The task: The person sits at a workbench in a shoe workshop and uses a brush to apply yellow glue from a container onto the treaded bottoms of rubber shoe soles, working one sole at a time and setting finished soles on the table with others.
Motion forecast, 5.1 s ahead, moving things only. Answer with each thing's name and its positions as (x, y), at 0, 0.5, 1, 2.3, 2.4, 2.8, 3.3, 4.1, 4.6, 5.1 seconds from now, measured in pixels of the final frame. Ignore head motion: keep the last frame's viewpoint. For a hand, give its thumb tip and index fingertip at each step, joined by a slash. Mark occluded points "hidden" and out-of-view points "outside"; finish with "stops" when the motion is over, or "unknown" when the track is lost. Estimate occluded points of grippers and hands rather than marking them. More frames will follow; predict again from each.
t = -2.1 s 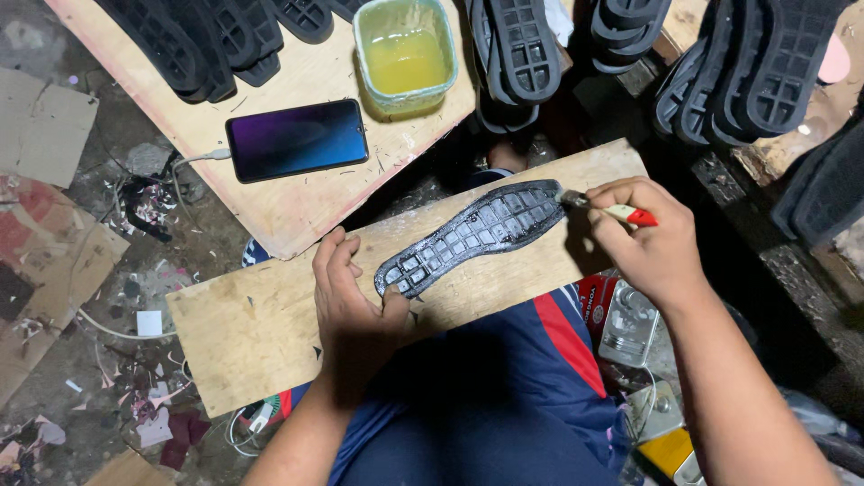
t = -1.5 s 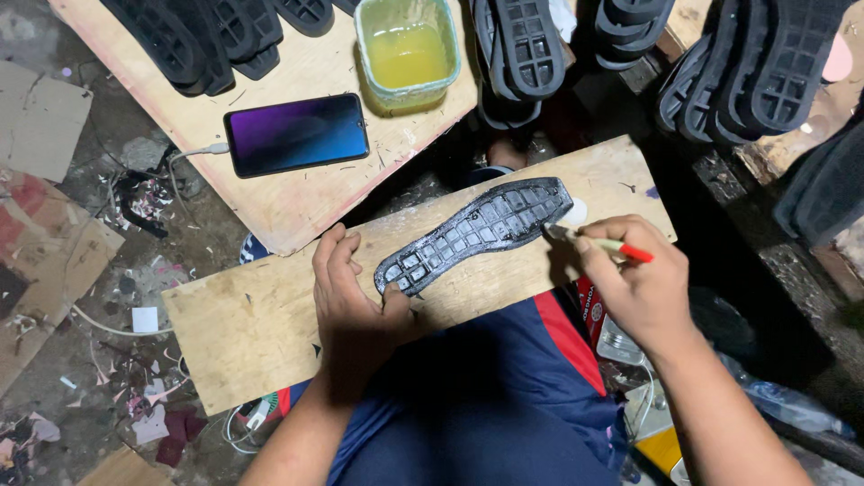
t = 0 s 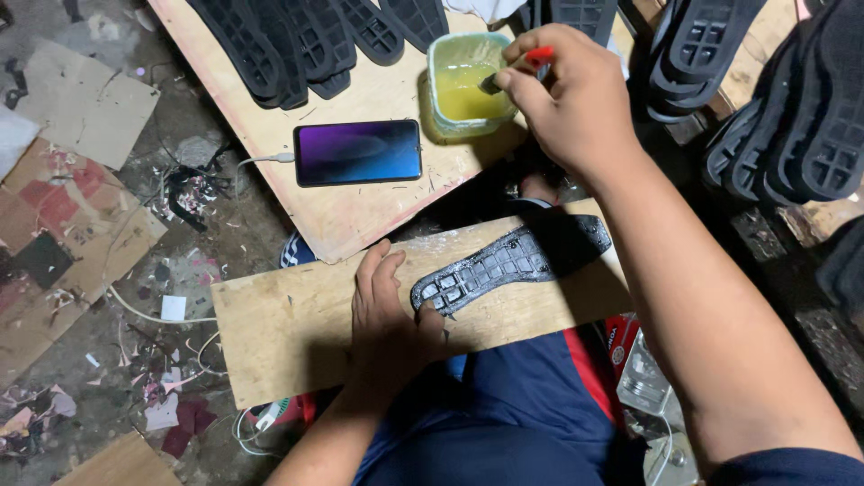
small brush with red-tipped cream handle: (517, 70) (516, 80) (617, 225) (562, 259) (554, 263) (582, 272) (532, 274) (497, 302) (463, 293) (466, 302)
left hand: (424, 306)/(396, 254) (425, 308)/(398, 255) (423, 306)/(397, 254) (423, 308)/(396, 255) (424, 307)/(398, 255) (426, 306)/(398, 256) (426, 306)/(400, 254) (410, 314)/(391, 259) (392, 312)/(381, 261) (391, 313)/(379, 261)
right hand: (509, 77)/(520, 59) (517, 77)/(525, 59) (607, 222)/(614, 214) (543, 264)/(549, 259) (536, 266)/(542, 260) (558, 269)/(569, 265) (507, 283)/(509, 279) (475, 301)/(486, 298) (446, 299)/(451, 283) (452, 318)/(447, 298)

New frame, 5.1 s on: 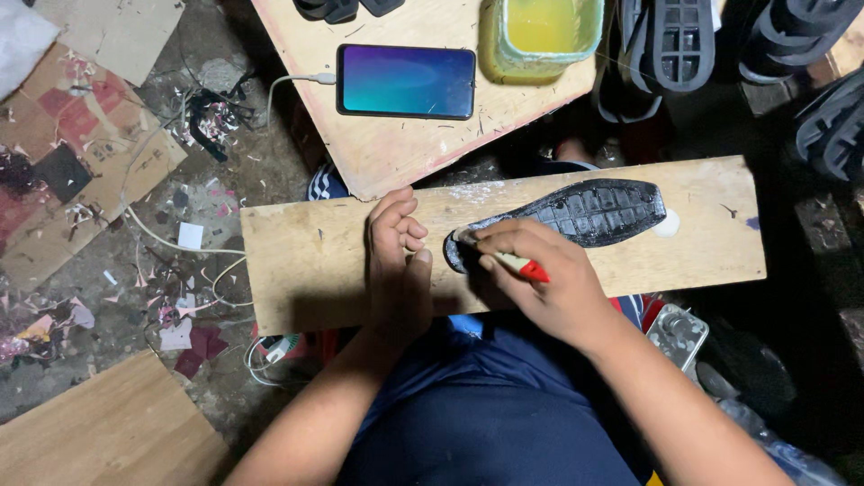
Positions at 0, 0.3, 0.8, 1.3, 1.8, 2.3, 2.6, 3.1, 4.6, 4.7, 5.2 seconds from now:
small brush with red-tipped cream handle: (504, 257) (504, 283) (507, 252) (527, 271) (545, 250) (653, 223) (749, 218) (718, 236) (718, 221) (703, 230) (694, 233)
left hand: (418, 261)/(413, 205) (419, 259)/(415, 202) (419, 256)/(413, 202) (418, 256)/(413, 204) (419, 254)/(413, 202) (424, 257)/(418, 206) (469, 275)/(437, 210) (492, 294)/(448, 210) (437, 250)/(413, 208) (429, 247)/(410, 211) (435, 241)/(411, 217)
right hand: (486, 272)/(484, 250) (495, 298)/(487, 279) (497, 266)/(491, 252) (512, 285)/(511, 271) (533, 266)/(530, 257) (636, 230)/(636, 227) (711, 213)/(726, 206) (688, 234)/(707, 227) (733, 187)/(703, 198) (718, 198)/(688, 217) (713, 194)/(666, 202)

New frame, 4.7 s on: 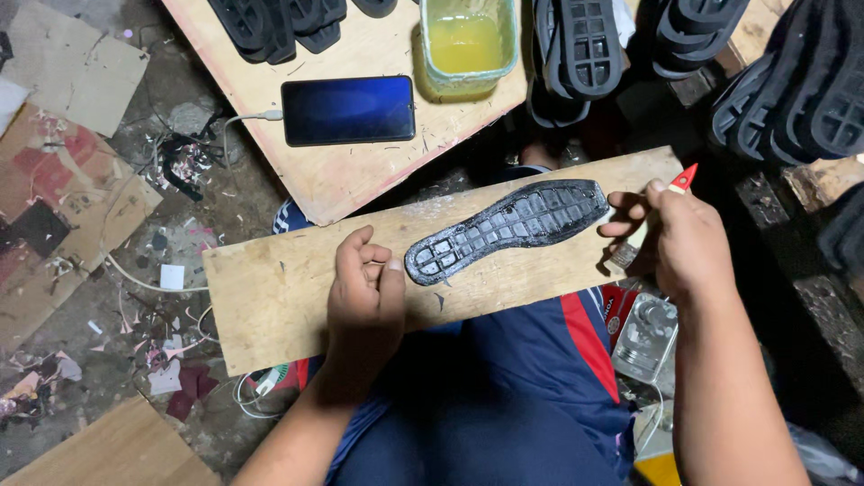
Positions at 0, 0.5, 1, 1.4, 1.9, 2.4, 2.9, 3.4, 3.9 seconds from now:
small brush with red-tipped cream handle: (652, 219) (644, 222) (658, 235) (646, 270) (628, 340) (633, 345) (639, 339) (624, 310) (641, 250)
black rubber shoe sole: (506, 225) (507, 225) (514, 238) (518, 242) (553, 284) (570, 289) (579, 282) (536, 272) (528, 207)
left hand: (392, 263)/(371, 231) (397, 257)/(375, 236) (443, 291)/(438, 244) (457, 305)/(466, 248) (516, 303)/(531, 309) (534, 246)/(569, 267) (536, 242)/(582, 254) (494, 199)/(503, 181) (505, 166)/(514, 143)
right hand: (660, 188)/(637, 208) (656, 184)/(616, 196) (680, 193)/(652, 219) (640, 251)/(615, 247) (613, 322)/(574, 291) (657, 316)/(569, 283) (634, 342)/(579, 286) (613, 355)/(552, 286) (666, 192)/(609, 219)

